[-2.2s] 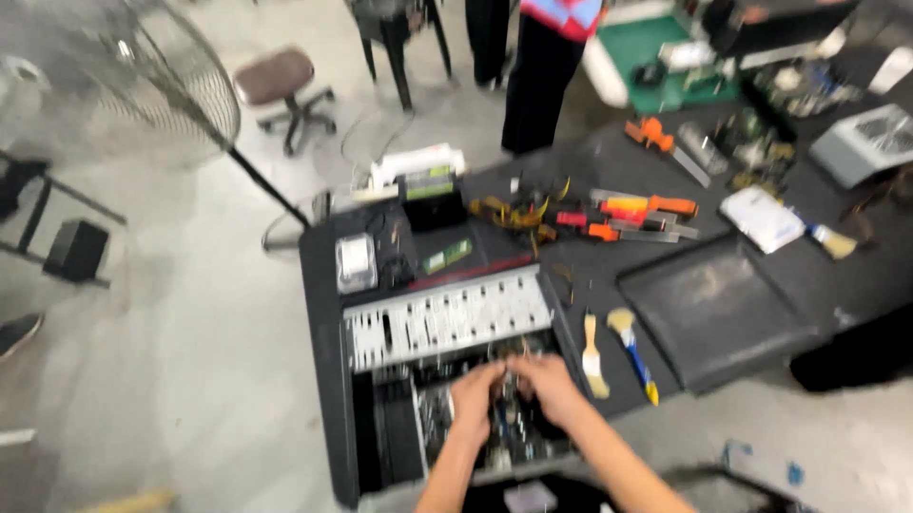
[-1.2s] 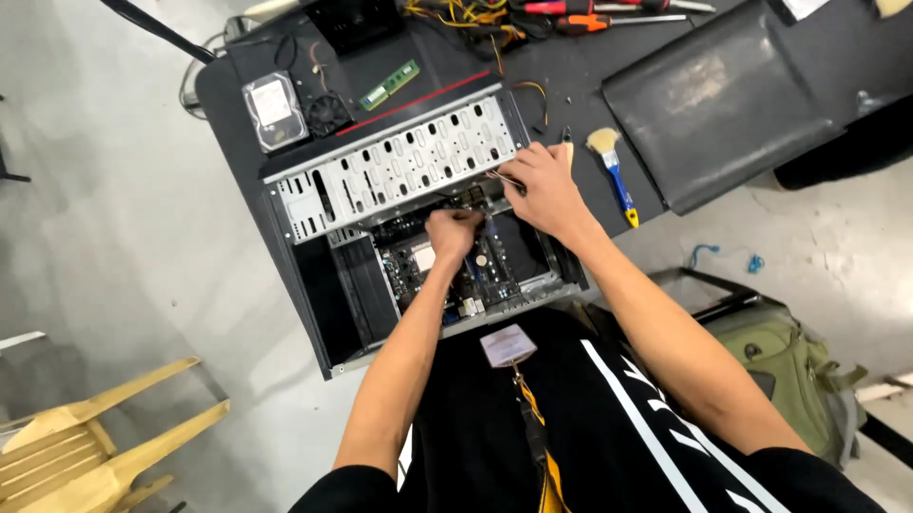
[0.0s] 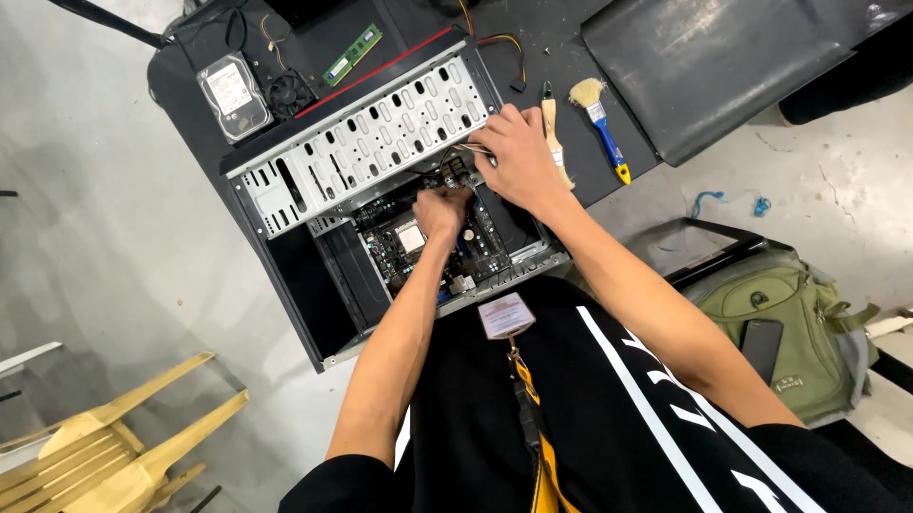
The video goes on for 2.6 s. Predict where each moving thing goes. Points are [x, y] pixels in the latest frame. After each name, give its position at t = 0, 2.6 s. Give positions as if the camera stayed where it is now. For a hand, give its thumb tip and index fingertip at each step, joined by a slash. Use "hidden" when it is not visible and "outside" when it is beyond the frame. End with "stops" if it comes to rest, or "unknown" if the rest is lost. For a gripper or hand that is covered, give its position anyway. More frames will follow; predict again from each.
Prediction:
bundle of thin front-panel wires: [465, 150] [480, 166]

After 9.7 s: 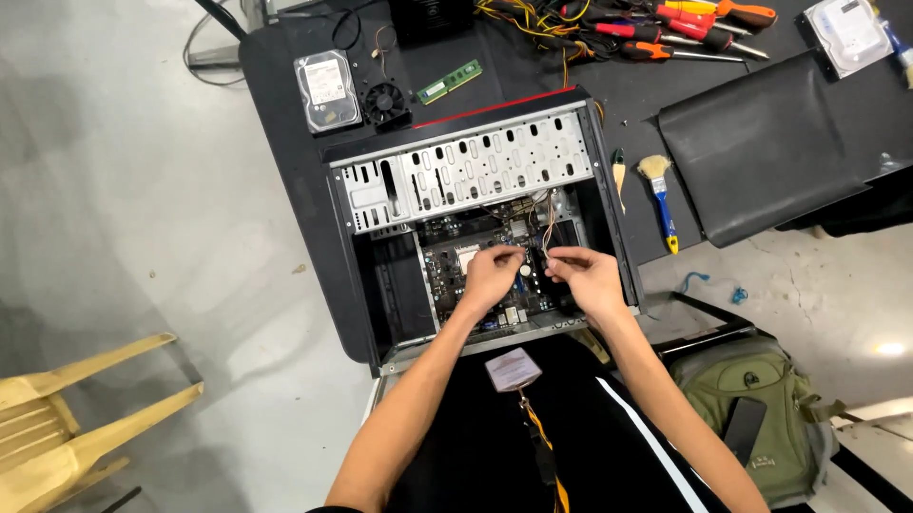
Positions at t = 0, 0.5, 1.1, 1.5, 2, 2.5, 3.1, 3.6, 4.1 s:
bundle of thin front-panel wires: [548, 232] [541, 231] [532, 223] [538, 230] [541, 230] [536, 237] [549, 217] [547, 216] [541, 217]
left hand: [520, 255]/[525, 250] [540, 242]/[539, 242] [525, 226]/[536, 230] [544, 219]/[557, 222] [551, 218]/[555, 220] [551, 222]/[551, 224] [555, 225]/[549, 224] [546, 229]/[545, 219] [538, 234]/[543, 225]
right hand: [549, 264]/[552, 251] [550, 254]/[549, 248] [560, 223]/[553, 229] [541, 244]/[537, 241] [550, 237]/[548, 234] [554, 246]/[545, 240] [556, 240]/[551, 239] [549, 233]/[543, 227] [543, 237]/[539, 231]

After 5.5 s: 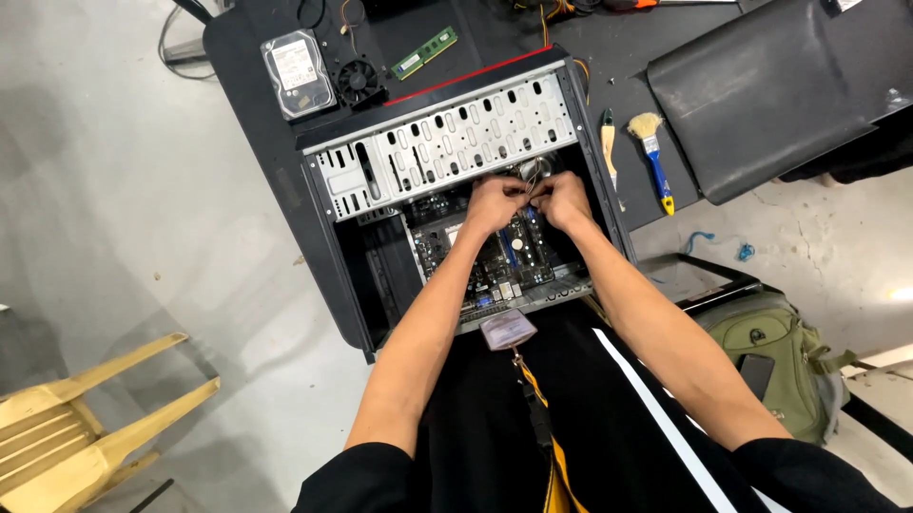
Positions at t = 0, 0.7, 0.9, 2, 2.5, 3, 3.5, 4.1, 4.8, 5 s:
right hand: [536, 203]/[529, 198] [533, 203]/[526, 196] [535, 202]/[528, 194] [535, 202]/[528, 197] [540, 204]/[533, 196] [539, 209]/[529, 202] [526, 197]/[534, 203] [543, 215]/[542, 231] [535, 200]/[531, 199] [541, 192]/[530, 201]

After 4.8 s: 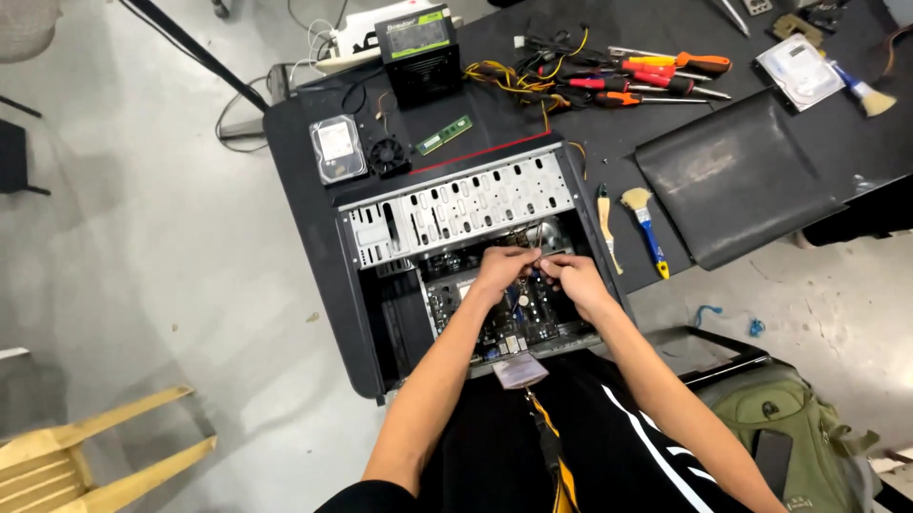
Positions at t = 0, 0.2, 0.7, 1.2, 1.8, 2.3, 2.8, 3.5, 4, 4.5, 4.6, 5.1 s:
left hand: [537, 252]/[535, 254] [535, 250]/[534, 257] [532, 250]/[529, 259] [529, 251]/[526, 257] [518, 265]/[519, 267] [535, 275]/[534, 270] stops

